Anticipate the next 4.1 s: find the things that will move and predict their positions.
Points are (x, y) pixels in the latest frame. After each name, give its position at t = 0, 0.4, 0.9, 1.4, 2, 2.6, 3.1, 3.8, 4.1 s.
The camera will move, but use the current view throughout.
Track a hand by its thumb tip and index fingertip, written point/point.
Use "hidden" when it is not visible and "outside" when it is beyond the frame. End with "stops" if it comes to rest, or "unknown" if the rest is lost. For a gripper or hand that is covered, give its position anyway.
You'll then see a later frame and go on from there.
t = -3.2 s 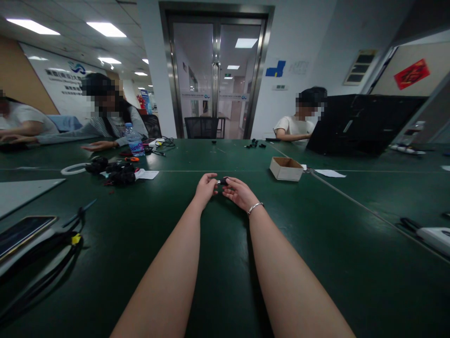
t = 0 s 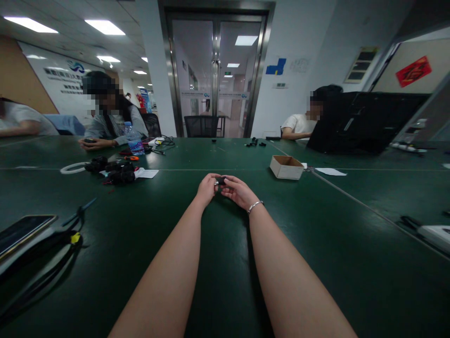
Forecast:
left hand: (216, 178)/(220, 177) (216, 179)/(220, 175) (216, 177)/(219, 175) (217, 176)/(219, 178) (214, 177)/(216, 177) (215, 173)/(216, 188) (215, 174)/(219, 179) (218, 173)/(218, 176) (219, 175)/(220, 175)

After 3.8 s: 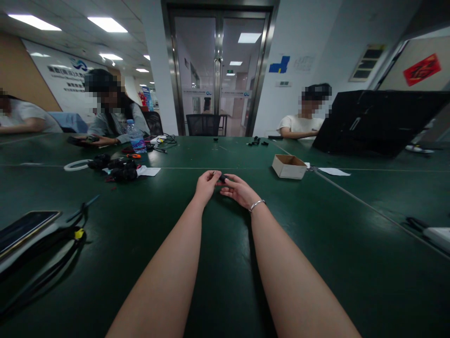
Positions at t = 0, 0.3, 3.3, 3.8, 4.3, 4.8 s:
small black part with metal tip: (222, 178) (220, 180) (261, 194) (223, 184) stops
right hand: (223, 180)/(224, 176) (220, 180)/(221, 180) (258, 199)/(257, 197) (220, 189)/(219, 186) stops

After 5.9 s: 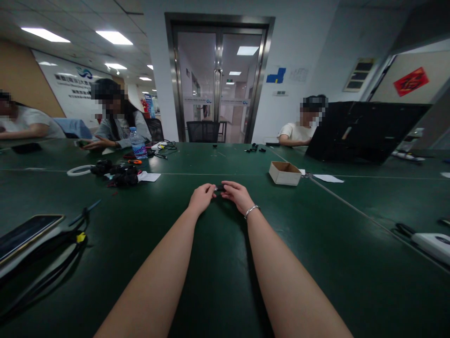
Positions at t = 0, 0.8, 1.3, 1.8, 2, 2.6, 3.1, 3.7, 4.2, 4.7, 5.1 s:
left hand: (214, 185)/(216, 191) (214, 183)/(214, 196) (211, 181)/(212, 196) (216, 187)/(215, 185) stops

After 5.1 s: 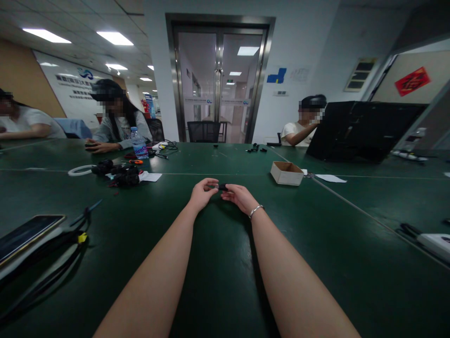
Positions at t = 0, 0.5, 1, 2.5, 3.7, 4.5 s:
right hand: (224, 185)/(223, 187) (224, 186)/(222, 188) (224, 187)/(222, 188) (225, 190)/(224, 184) (225, 190)/(225, 184) (218, 198)/(220, 191)

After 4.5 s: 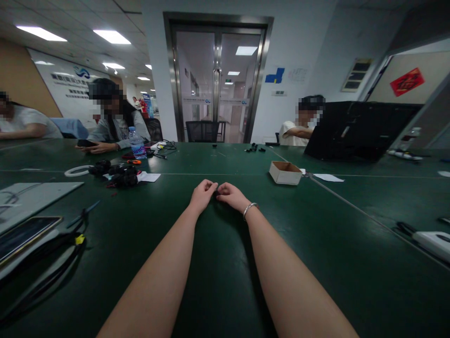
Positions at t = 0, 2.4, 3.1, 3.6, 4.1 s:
small black part with metal tip: (217, 192) (212, 187) (221, 186) (222, 185) (225, 186)

